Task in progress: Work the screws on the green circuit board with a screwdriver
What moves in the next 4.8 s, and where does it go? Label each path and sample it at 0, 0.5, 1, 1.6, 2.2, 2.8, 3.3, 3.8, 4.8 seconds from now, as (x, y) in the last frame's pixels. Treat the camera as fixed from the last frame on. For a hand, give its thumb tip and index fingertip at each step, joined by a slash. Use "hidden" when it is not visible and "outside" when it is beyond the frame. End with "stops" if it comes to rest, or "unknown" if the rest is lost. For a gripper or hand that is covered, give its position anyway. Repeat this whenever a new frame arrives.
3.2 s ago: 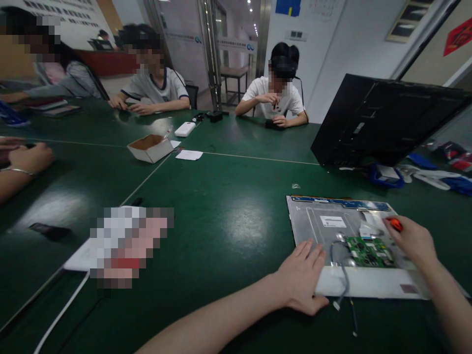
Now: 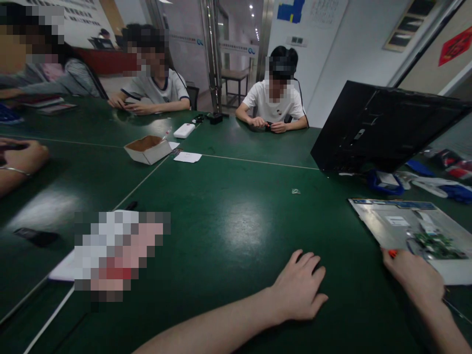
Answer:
silver LCD panel: (420, 239) hidden hidden (331, 270) (274, 270) (245, 271) stops
green circuit board: (438, 246) hidden hidden (331, 275) (278, 277) (245, 276) stops
orange and black screwdriver: (393, 255) hidden hidden (261, 317) (300, 302) (320, 302) (291, 275) (288, 262) (287, 258)
left hand: (332, 300)/(327, 270) (302, 341)/(308, 306) (279, 311)/(286, 311) (277, 252)/(284, 239) (233, 257)/(243, 237) (194, 261)/(208, 241) (203, 272)/(213, 277) (206, 279)/(218, 280) (227, 252)/(230, 257)

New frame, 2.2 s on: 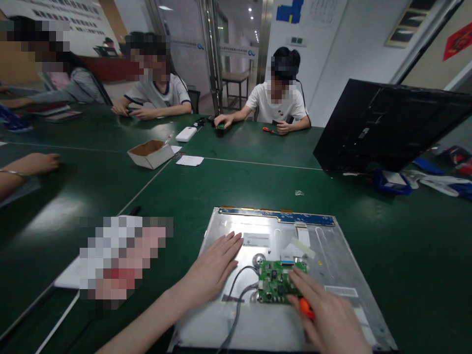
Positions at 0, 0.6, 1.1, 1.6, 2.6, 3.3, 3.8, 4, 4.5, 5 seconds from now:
silver LCD panel: (279, 275) (249, 276) stops
green circuit board: (282, 282) (249, 282) (250, 282) (249, 282) (249, 282) (249, 282) (249, 282) (249, 282) (244, 277) (245, 252)
orange and black screwdriver: (307, 309) (327, 308) (296, 280) (292, 267) (292, 262) (294, 263) (237, 241) (240, 242) (284, 282) (260, 245)
left hand: (237, 262)/(247, 241) (198, 266)/(211, 245) (206, 278)/(216, 283) (210, 285)/(222, 286) (230, 257)/(233, 262) (227, 239)/(231, 244) (224, 242)/(228, 244) stops
right hand: (297, 303)/(284, 275) (316, 297)/(309, 275) (294, 278)/(281, 268) (287, 267)/(277, 256) (287, 260)/(279, 261) (289, 259)/(281, 260) (238, 242)/(235, 243) (235, 248)/(238, 245) (251, 308)/(235, 283) (257, 243)/(254, 243)

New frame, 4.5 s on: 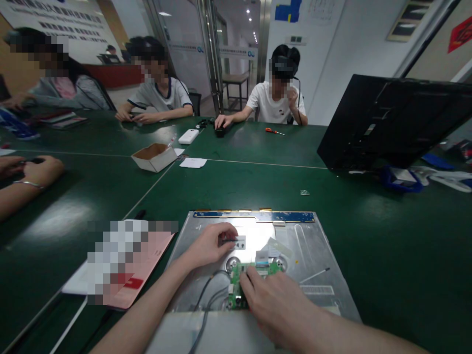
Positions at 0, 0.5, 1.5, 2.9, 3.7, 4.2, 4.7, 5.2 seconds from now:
green circuit board: (252, 280) (252, 254) (251, 282) (256, 287) (263, 286) stops
orange and black screwdriver: (294, 285) (268, 247) (277, 296) (297, 275) (316, 264) (337, 265) (320, 253) (310, 254)
left hand: (231, 244)/(236, 241) (231, 243)/(235, 243) (233, 243)/(236, 242) (236, 248)/(239, 245) (232, 250)/(238, 244) (235, 245)/(243, 234) (242, 241)/(247, 232) (239, 241)/(242, 244)
right hand: (261, 313)/(243, 286) (265, 245)/(261, 245) (263, 307)/(252, 300) (288, 311)/(272, 263) (300, 278)/(287, 252) (329, 236)/(310, 250) (315, 225)/(300, 242) (309, 227)/(294, 241)

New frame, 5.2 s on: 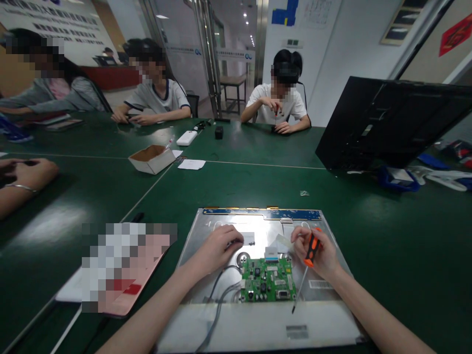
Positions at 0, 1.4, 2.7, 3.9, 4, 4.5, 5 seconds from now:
orange and black screwdriver: (311, 255) (310, 253) (315, 264) (261, 230) (258, 231) (253, 233) (250, 237)
left hand: (239, 243)/(242, 246) (242, 262)/(247, 263) (243, 260)/(245, 266) (243, 260)/(247, 265) (243, 260)/(247, 264) (243, 260)/(245, 264) (242, 260)/(240, 263)
right hand: (310, 228)/(295, 242) (309, 227)/(295, 241) (305, 234)/(294, 261) (254, 242)/(253, 225) (253, 241)/(250, 227) (246, 242)/(248, 234) (243, 246)/(246, 237)

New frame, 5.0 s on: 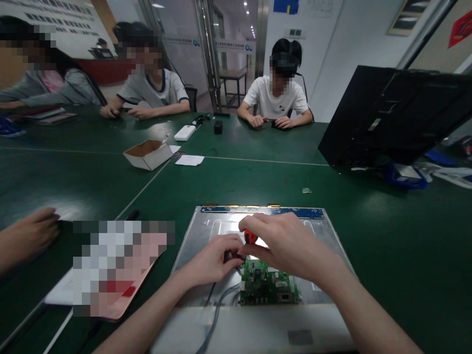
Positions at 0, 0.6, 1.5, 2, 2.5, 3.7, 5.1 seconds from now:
right hand: (243, 248)/(247, 239) (251, 249)/(243, 242) (254, 255)/(246, 249) (256, 256)/(249, 249) (256, 254)/(251, 248) (259, 250)/(252, 247) (254, 248)/(253, 243)

